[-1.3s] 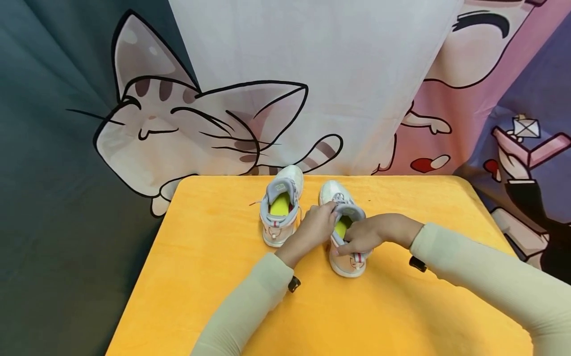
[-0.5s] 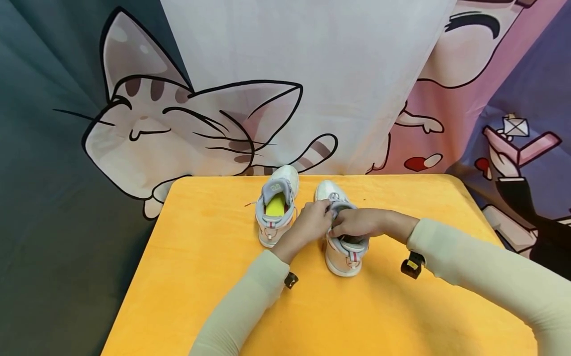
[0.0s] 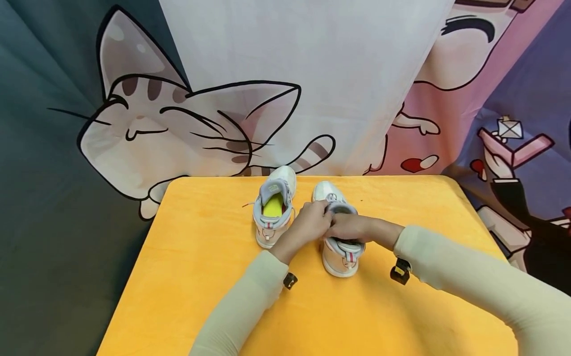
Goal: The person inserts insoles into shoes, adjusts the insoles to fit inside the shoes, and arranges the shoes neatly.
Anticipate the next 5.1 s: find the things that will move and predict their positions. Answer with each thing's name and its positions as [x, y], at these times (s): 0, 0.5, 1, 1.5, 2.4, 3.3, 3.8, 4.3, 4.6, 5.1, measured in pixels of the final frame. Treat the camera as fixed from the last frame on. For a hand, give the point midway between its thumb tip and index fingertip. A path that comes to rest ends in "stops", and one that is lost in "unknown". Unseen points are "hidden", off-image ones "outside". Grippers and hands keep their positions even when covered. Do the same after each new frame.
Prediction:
white and peach sneaker: [337, 230] [346, 233] stops
left hand: [332, 214] [336, 214] [348, 224] [355, 211] stops
right hand: [318, 234] [346, 245] [372, 249] [364, 246] [351, 242] [354, 244] [355, 241] [352, 238] [358, 246] [365, 244]

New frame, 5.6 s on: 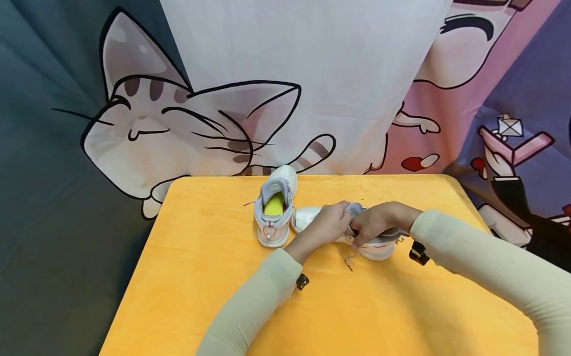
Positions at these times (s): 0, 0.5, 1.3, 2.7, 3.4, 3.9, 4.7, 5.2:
white and peach sneaker: [350, 231] [350, 232] [353, 231] [350, 226] [335, 225] [334, 219] [326, 208] [324, 209]
yellow-green insole: hidden hidden [367, 231] [359, 226] [337, 227] [337, 223] [327, 207] [325, 207]
left hand: [351, 208] [353, 209] [347, 237] [345, 228] [325, 218] [326, 212] [317, 199] [264, 182]
right hand: [357, 247] [359, 244] [372, 206] [371, 221] [350, 229] [346, 218] [336, 207] [336, 211]

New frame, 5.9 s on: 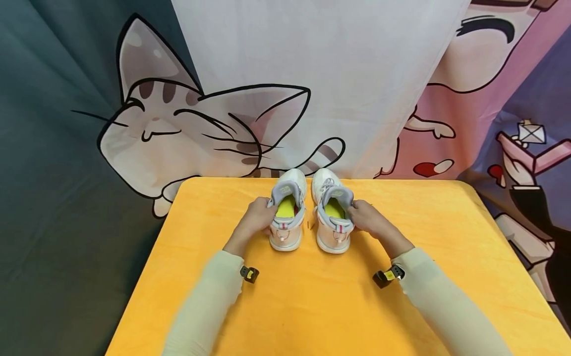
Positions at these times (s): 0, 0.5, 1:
white and peach sneaker: [287, 210] [303, 211] [303, 211]
left hand: [276, 209] [292, 210] [292, 208]

